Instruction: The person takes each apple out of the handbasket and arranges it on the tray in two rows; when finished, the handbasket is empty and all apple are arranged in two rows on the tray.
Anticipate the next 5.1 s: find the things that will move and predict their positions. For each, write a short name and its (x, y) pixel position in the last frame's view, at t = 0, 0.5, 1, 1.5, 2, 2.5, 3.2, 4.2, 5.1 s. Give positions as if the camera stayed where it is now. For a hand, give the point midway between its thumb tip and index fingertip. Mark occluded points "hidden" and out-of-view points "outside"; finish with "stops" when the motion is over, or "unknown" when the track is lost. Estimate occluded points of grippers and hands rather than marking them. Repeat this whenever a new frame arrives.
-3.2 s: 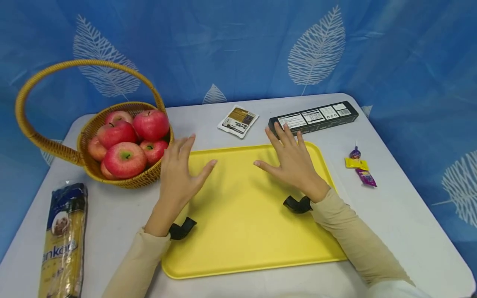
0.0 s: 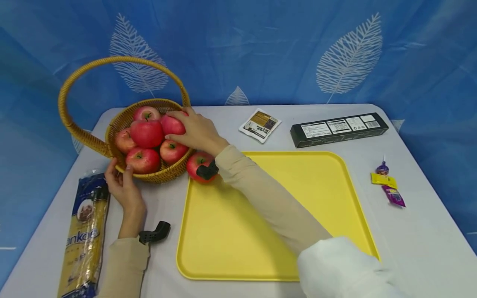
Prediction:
red apple: (174, 125) (225, 141) (250, 163) stops
red apple: (147, 133) (147, 133) (147, 133) (147, 133) (147, 132) (146, 132) (274, 135) (301, 164) (301, 164)
right hand: (167, 124) (219, 143) (244, 165) (225, 137) (150, 123) (139, 128) (271, 142) (223, 139) (158, 149)

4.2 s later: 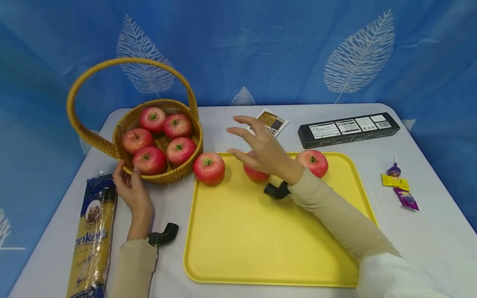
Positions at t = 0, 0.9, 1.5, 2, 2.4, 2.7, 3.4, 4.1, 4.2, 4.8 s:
red apple: (181, 151) (175, 151) (268, 131) (347, 170) stops
red apple: (150, 161) (150, 161) (150, 161) (150, 161) (150, 161) (150, 161) (146, 161) (148, 153) (150, 155) (205, 231)
right hand: (231, 140) (165, 150) (258, 131) (343, 166) (333, 157) (259, 150) (138, 158) (141, 154) (143, 159) (200, 243)

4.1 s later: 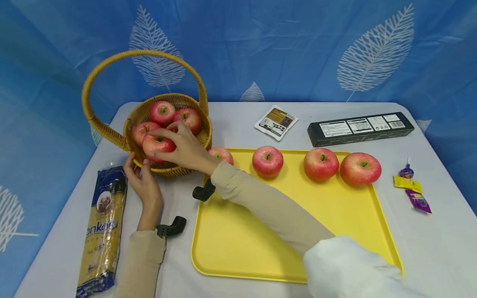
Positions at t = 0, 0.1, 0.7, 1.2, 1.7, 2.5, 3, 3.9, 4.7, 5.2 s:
red apple: (159, 147) (160, 148) (213, 225) stops
red apple: (188, 121) (188, 121) (188, 121) (188, 121) (185, 122) (175, 146) (190, 148) (274, 225) stops
red apple: (162, 113) (162, 113) (162, 113) (162, 113) (162, 113) (162, 113) (162, 113) (162, 113) (162, 113) (168, 124)
right hand: (152, 147) (154, 151) (208, 237) (193, 154) (175, 110) (169, 145) (182, 151) (272, 231) (184, 110) (166, 102)

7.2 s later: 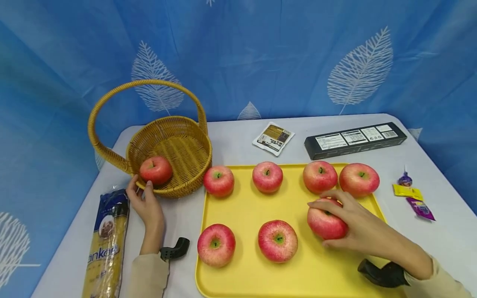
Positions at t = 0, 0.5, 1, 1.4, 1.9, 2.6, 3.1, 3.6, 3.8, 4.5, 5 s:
red apple: (328, 219) (347, 235) stops
red apple: (156, 171) (156, 171) (156, 171) (156, 171) (152, 169) (171, 160) (305, 143) (390, 225) (385, 232) stops
right hand: (317, 227) (328, 229) (258, 161) (168, 138) (147, 162) (167, 152) (309, 133) (394, 215) (387, 224) (338, 172) (313, 178)

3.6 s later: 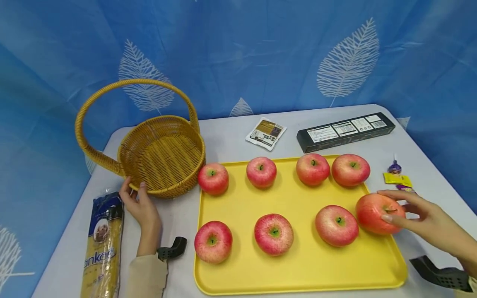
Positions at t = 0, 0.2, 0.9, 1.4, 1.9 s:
right hand: (384, 204) (377, 213) (327, 164) (304, 171) (335, 169)

